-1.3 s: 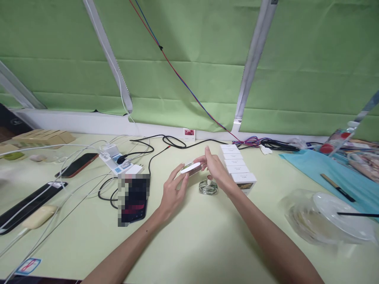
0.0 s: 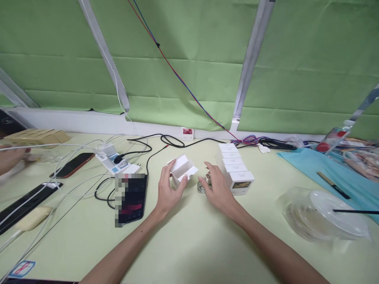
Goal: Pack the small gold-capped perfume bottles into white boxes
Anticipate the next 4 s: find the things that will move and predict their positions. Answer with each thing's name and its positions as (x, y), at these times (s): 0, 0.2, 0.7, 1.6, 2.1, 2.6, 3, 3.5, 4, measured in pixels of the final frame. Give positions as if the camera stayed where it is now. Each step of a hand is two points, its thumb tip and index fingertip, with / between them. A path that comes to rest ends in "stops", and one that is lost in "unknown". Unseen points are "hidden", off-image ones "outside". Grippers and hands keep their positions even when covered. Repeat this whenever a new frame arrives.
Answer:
small white cardboard box with green print: (182, 171) (182, 171) (182, 170) (181, 171) (181, 172) (183, 173) (182, 173) (182, 172) (191, 174)
left hand: (184, 175)/(177, 161) (185, 175)/(180, 164) (185, 174)/(181, 171) (187, 176)/(180, 170) (188, 177)/(182, 171) (176, 173)/(182, 173) (180, 174)/(179, 175) (184, 176)/(181, 172) (192, 182)/(193, 175)
right hand: (202, 177)/(203, 163) (202, 184)/(204, 165) (206, 187)/(204, 169) (206, 190)/(205, 171) (206, 190)/(205, 171) (207, 189)/(208, 170) stops

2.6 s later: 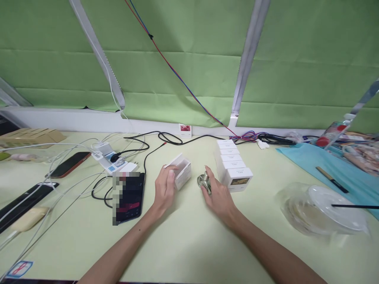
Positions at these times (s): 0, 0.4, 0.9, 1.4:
small white cardboard box with green print: (180, 171) (179, 171) (179, 169) (188, 171)
left hand: (172, 171)/(179, 171) (177, 172)/(176, 173) (181, 174)/(178, 170) (189, 180)/(190, 173)

